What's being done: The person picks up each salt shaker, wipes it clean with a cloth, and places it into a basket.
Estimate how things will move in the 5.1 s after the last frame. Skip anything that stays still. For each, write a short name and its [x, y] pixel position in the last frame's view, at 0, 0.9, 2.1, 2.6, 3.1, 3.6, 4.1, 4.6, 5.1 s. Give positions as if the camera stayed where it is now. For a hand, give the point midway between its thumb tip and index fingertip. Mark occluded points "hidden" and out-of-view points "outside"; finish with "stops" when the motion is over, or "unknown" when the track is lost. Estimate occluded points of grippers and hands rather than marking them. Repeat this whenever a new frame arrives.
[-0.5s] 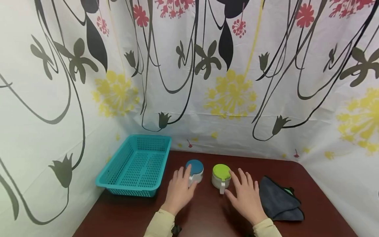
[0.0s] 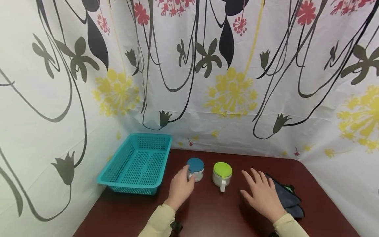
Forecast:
white shaker with blue lid: [196, 169] [196, 169] [196, 169] [194, 173] [194, 176] [194, 180] [198, 181] [203, 183] [208, 185]
dark gray cloth: [288, 199] [275, 189] [274, 190] [273, 190] [270, 191] [270, 193] [266, 186] [255, 179] [235, 178]
left hand: [195, 171] [195, 176] [198, 177] [196, 176] [194, 178] [194, 182] [196, 183] [201, 184] [204, 186]
right hand: [245, 181] [266, 197] [269, 194] [270, 196] [274, 198] [276, 198] [275, 192] [263, 185] [242, 184]

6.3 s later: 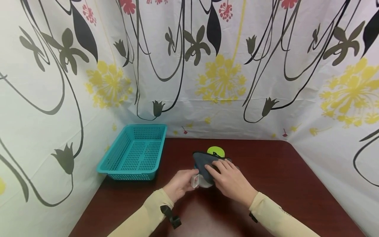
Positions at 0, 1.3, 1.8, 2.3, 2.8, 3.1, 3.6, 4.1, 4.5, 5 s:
left hand: [202, 172] [200, 173] [202, 174] [201, 176] [201, 177] [203, 177] [204, 178] [205, 180] [204, 176] [200, 173]
right hand: [213, 173] [217, 172] [212, 175] [216, 172] [216, 172] [212, 171] [207, 170] [207, 165] [207, 166] [206, 174]

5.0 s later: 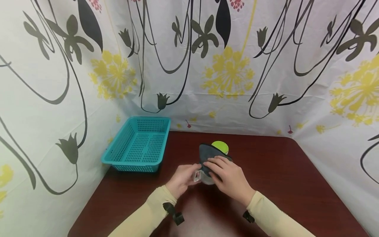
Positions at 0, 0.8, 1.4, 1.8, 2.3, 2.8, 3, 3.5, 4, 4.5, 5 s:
white shaker with blue lid: [205, 178] [204, 177] [211, 176] [211, 176] [210, 172] [198, 170] [198, 171] [202, 160] [201, 152] [204, 156] [203, 156]
dark gray cloth: [210, 155] [209, 160] [215, 159] [215, 158] [215, 152] [209, 155] [209, 156] [216, 155] [219, 159] [220, 159] [215, 161]
left hand: [205, 168] [205, 169] [208, 171] [209, 171] [209, 167] [204, 161] [205, 160] [205, 159] [198, 154] [201, 158] [201, 159]
right hand: [210, 169] [210, 164] [215, 158] [215, 158] [218, 155] [213, 168] [214, 170] [218, 168] [221, 170] [219, 168] [215, 170]

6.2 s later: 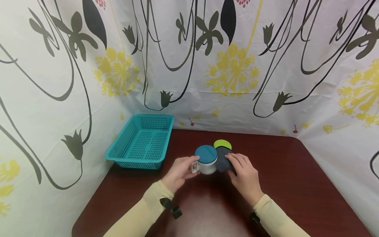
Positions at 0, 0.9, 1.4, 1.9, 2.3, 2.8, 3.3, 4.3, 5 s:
white shaker with blue lid: [206, 159] [206, 159] [205, 161] [207, 165] [206, 165] [206, 165] [208, 170] [208, 169] [212, 172]
dark gray cloth: [224, 159] [224, 164] [223, 165] [224, 163] [224, 165] [225, 170] [229, 168] [232, 153] [227, 166]
left hand: [202, 160] [202, 160] [200, 161] [201, 165] [201, 164] [201, 164] [203, 167] [203, 166] [205, 168]
right hand: [231, 163] [225, 166] [226, 166] [228, 164] [227, 166] [227, 169] [231, 162] [243, 152] [231, 162]

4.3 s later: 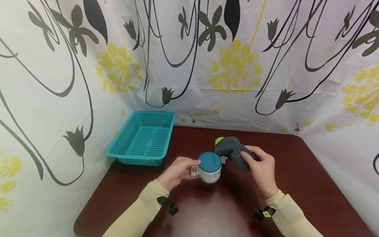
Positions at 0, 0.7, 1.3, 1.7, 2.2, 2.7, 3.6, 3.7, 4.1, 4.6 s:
white shaker with blue lid: [210, 167] [214, 170] [215, 171] [219, 176] [217, 176] [215, 177] [217, 181] [217, 182] [219, 187] [211, 168]
dark gray cloth: [235, 151] [229, 164] [226, 158] [223, 159] [221, 158] [225, 164] [230, 169] [231, 173] [235, 181] [233, 174]
left hand: [204, 164] [207, 166] [208, 167] [211, 172] [210, 172] [209, 171] [211, 174] [211, 174] [213, 176] [204, 162]
right hand: [245, 150] [233, 160] [235, 160] [235, 160] [234, 163] [236, 171] [230, 163] [229, 164] [229, 170] [235, 164]

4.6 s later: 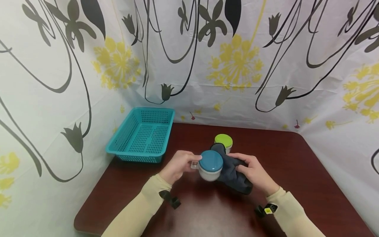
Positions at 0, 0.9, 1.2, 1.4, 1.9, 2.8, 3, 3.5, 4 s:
white shaker with blue lid: [210, 165] [218, 181] [218, 178] [216, 173] [210, 160] [211, 149] [201, 136] [173, 118] [156, 115]
dark gray cloth: [233, 171] [232, 173] [233, 173] [231, 171] [228, 166] [232, 155] [231, 148] [256, 144] [276, 147]
left hand: [204, 159] [212, 172] [211, 170] [209, 165] [204, 157] [203, 147] [194, 135] [168, 117] [151, 112]
right hand: [234, 161] [230, 162] [230, 161] [231, 158] [229, 156] [237, 148] [243, 145] [270, 134] [289, 136]

